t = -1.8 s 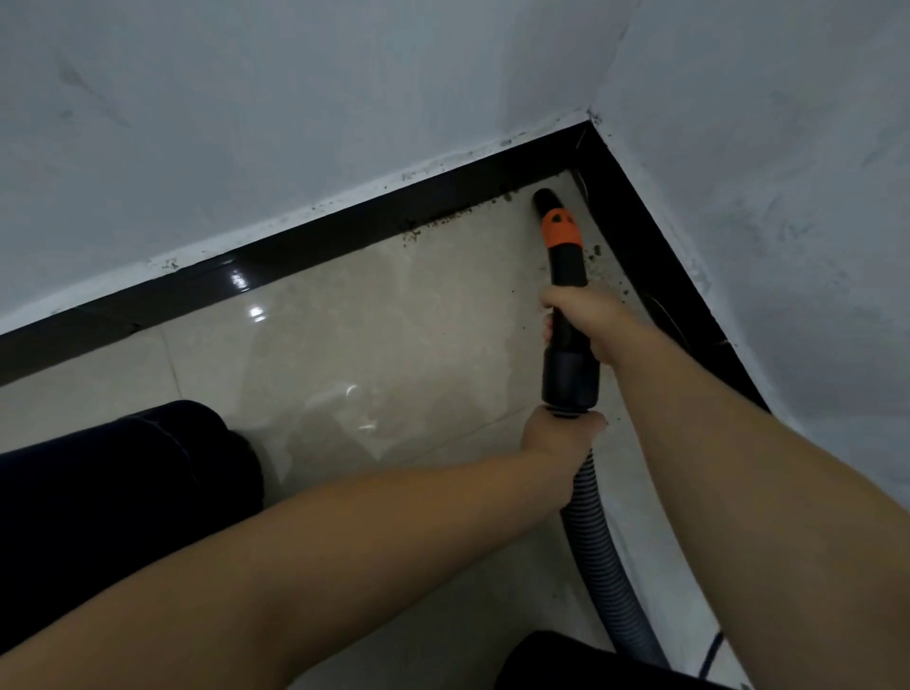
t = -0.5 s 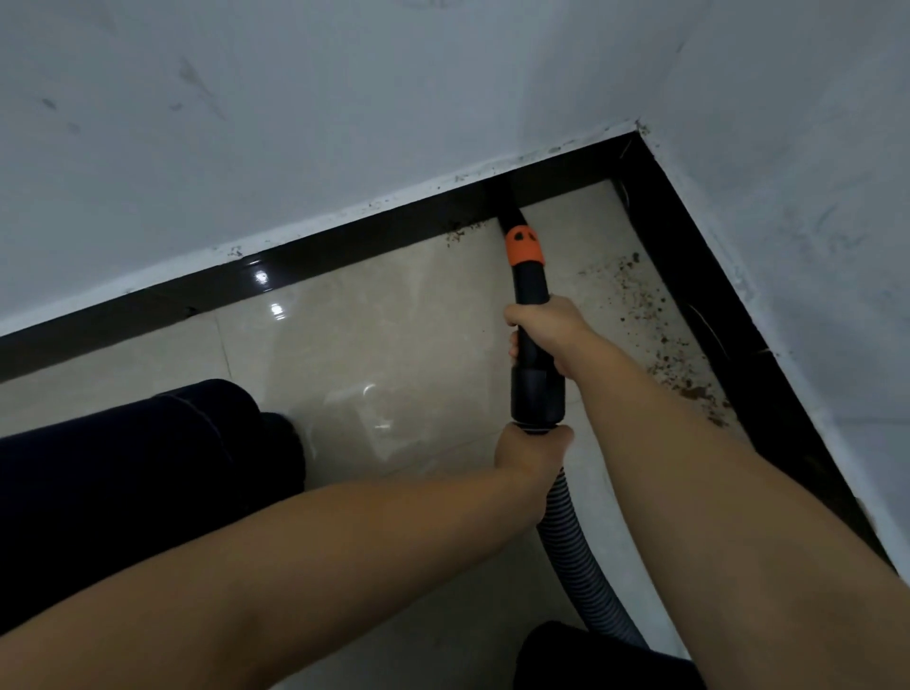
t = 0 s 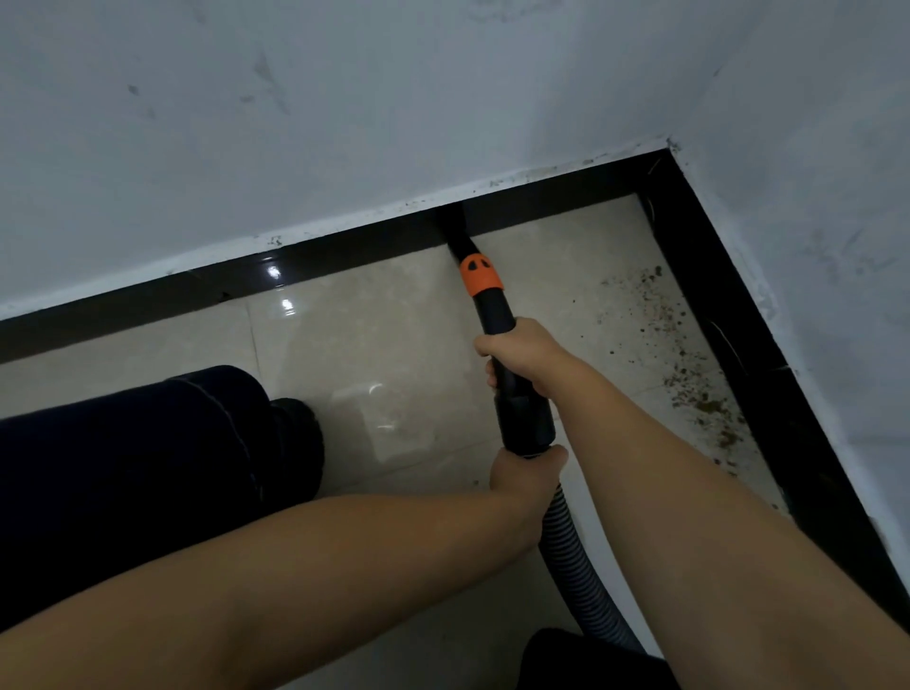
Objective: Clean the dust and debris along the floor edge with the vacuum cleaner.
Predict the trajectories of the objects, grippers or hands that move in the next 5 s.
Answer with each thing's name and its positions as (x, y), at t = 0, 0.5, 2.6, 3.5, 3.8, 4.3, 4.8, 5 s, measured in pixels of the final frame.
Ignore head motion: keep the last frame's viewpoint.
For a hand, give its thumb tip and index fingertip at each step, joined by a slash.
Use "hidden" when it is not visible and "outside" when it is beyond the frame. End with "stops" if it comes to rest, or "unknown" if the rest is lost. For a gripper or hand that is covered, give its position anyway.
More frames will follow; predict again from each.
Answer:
vacuum hose with black and orange nozzle: (513, 373) (598, 341) (459, 404) (462, 480) (504, 516) (474, 380) (529, 473) (515, 430)
right hand: (479, 352)/(487, 347) (568, 314)/(579, 311) (463, 363)/(474, 370) (484, 447)/(488, 457) (530, 479)/(533, 490) (487, 340)/(491, 350) (551, 438)/(554, 450) (529, 392)/(536, 401)

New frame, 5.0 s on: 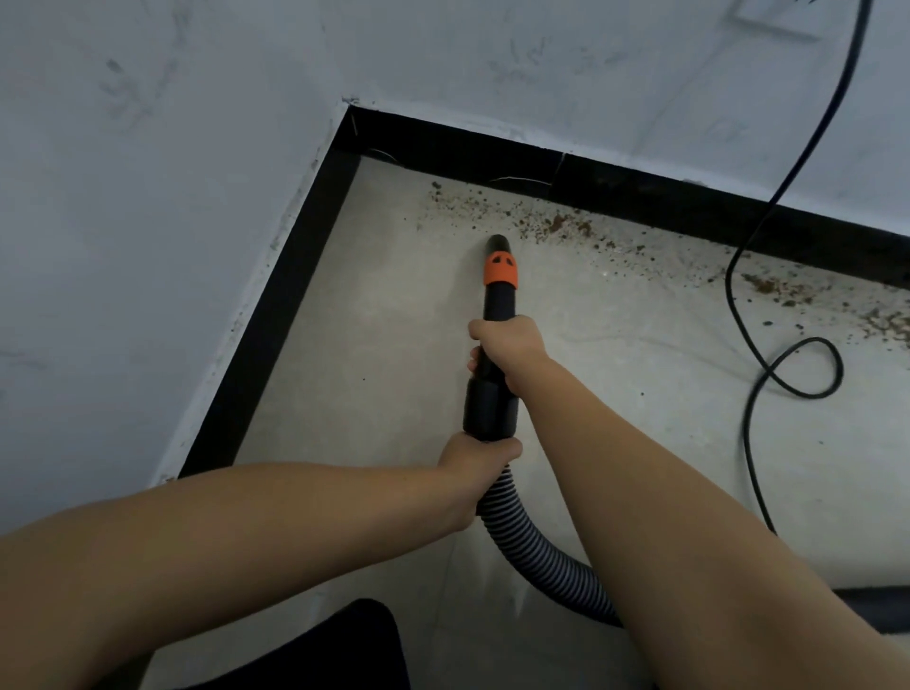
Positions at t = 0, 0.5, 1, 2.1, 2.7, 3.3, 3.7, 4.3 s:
vacuum hose with black and orange nozzle: (493, 366) (424, 336) (502, 355) (470, 336) (512, 332) (427, 305) (475, 308) (545, 308)
left hand: (518, 450)/(508, 448) (463, 408)/(451, 411) (512, 437)/(502, 430) (491, 416)/(481, 411) (520, 412)/(514, 405) (463, 372)/(454, 377) (491, 383)/(482, 383) (554, 384)/(548, 381)
right hand: (470, 335)/(481, 334) (397, 306)/(407, 305) (483, 321)/(494, 322) (451, 304)/(460, 304) (494, 299)/(506, 300) (403, 273)/(415, 272) (456, 276)/(465, 277) (527, 280)/(537, 279)

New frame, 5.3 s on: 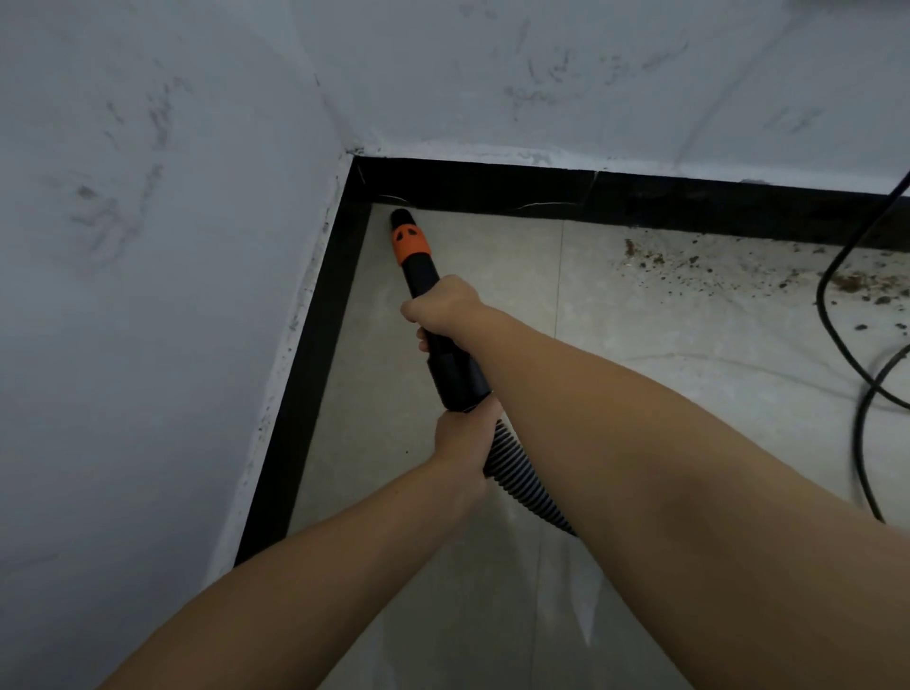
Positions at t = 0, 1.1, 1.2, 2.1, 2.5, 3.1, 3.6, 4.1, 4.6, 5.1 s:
vacuum hose with black and orange nozzle: (445, 344) (807, 479) (775, 477) outside outside outside (908, 571) (863, 534) (762, 463) (834, 474)
black power cord: (873, 384) (873, 384) (873, 384) (873, 384) (883, 389) (817, 432) (633, 523) (865, 536) outside outside
left hand: (505, 409)/(500, 416) (857, 601)/(833, 586) (848, 597)/(811, 576) outside outside (806, 437)/(843, 408) (592, 492)/(626, 457) (798, 493)/(778, 516) (851, 555)/(790, 511) (895, 573)/(852, 564)
right hand: (413, 315)/(424, 307) (765, 434)/(773, 428) (736, 440)/(739, 430) outside outside outside (855, 512)/(883, 519) (819, 484)/(840, 489) (724, 426)/(735, 422) (794, 426)/(813, 428)

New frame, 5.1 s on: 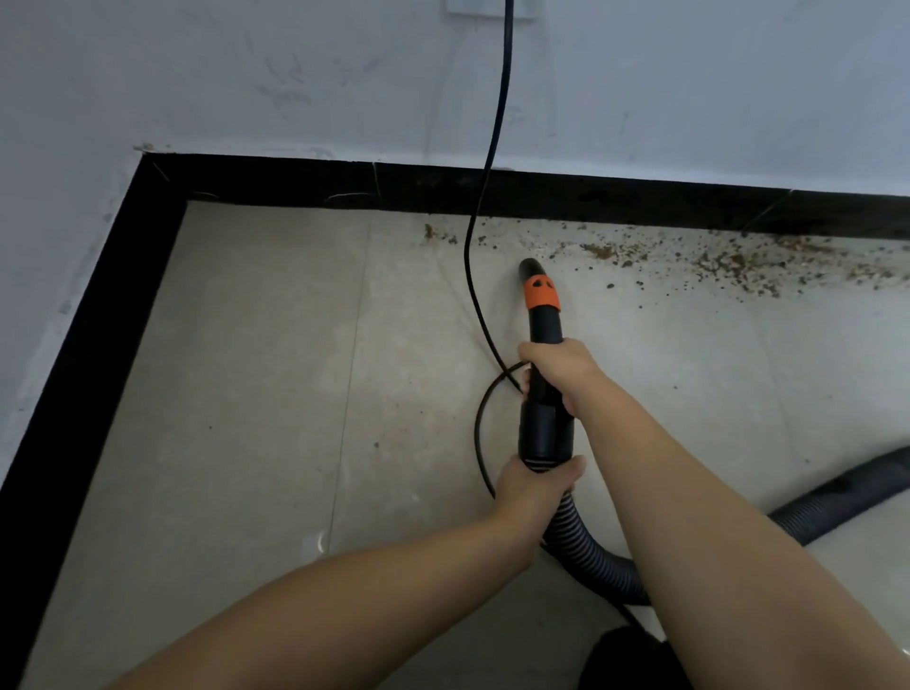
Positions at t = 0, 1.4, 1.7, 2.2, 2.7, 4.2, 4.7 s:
vacuum hose with black and orange nozzle: (546, 393) (495, 358) (527, 345) (454, 340) (485, 332) (503, 356) (557, 377)
left hand: (582, 463)/(565, 464) (525, 432)/(516, 429) (551, 416)/(540, 411) (497, 403)/(487, 403) (512, 404)/(504, 401) (527, 434)/(520, 429) (572, 472)/(559, 465)
right hand: (519, 359)/(529, 358) (469, 329)/(479, 326) (501, 316)/(513, 316) (425, 315)/(433, 311) (460, 305)/(470, 303) (478, 328)/(487, 327) (535, 354)/(544, 350)

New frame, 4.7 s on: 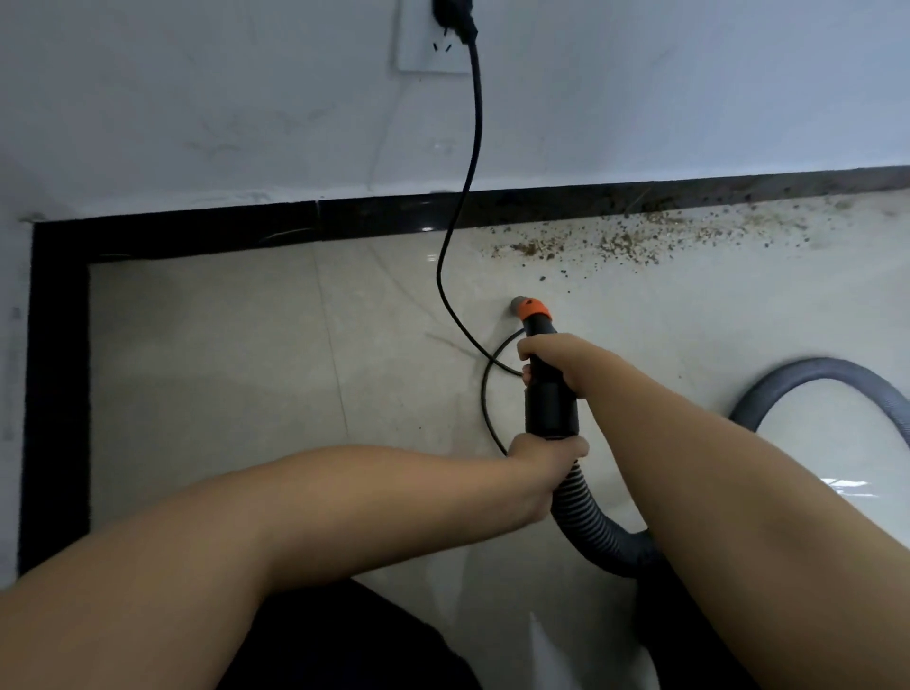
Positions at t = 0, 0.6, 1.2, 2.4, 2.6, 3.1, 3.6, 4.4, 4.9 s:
vacuum hose with black and orange nozzle: (547, 377) (619, 414) (687, 379) (675, 357) (647, 364) (652, 348) (636, 353) (604, 356) (625, 342)
left hand: (582, 450)/(566, 446) (654, 486)/(626, 477) (719, 445)/(702, 437) (705, 413)/(699, 409) (693, 413)/(677, 410) (683, 400)/(679, 395) (677, 402)/(665, 399) (651, 398)/(635, 399) (659, 395)/(652, 390)
right hand: (522, 361)/(530, 357) (593, 392)/(605, 391) (663, 361)/(673, 358) (651, 340)/(659, 337) (622, 349)/(627, 345) (627, 331)/(634, 329) (611, 337)/(618, 332) (580, 341)/(577, 337) (602, 324)/(606, 322)

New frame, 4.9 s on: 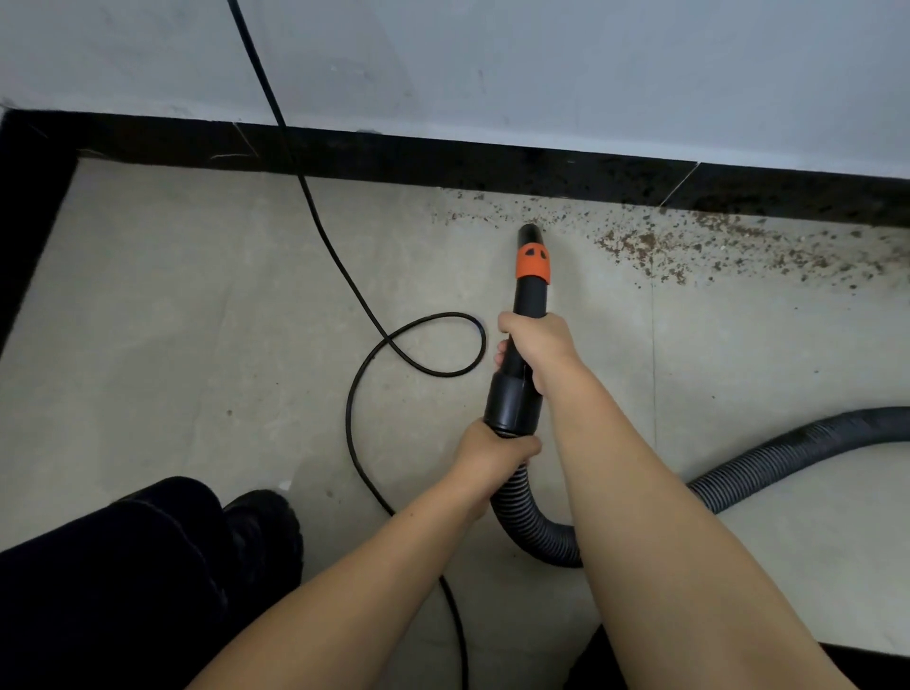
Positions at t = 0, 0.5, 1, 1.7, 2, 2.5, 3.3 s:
vacuum hose with black and orange nozzle: (519, 363) (478, 358) (455, 341) (525, 330) (479, 334) (537, 322) (464, 308)
left hand: (537, 446)/(530, 435) (513, 435)/(502, 428) (481, 417)/(473, 411) (543, 408)/(535, 399) (517, 402)/(506, 398) (547, 399)/(540, 391) (495, 374)/(487, 369)
right hand: (499, 331)/(505, 330) (451, 329)/(459, 325) (434, 309)/(440, 306) (504, 301)/(510, 299) (452, 305)/(460, 300) (519, 290)/(526, 290) (440, 281)/(448, 276)

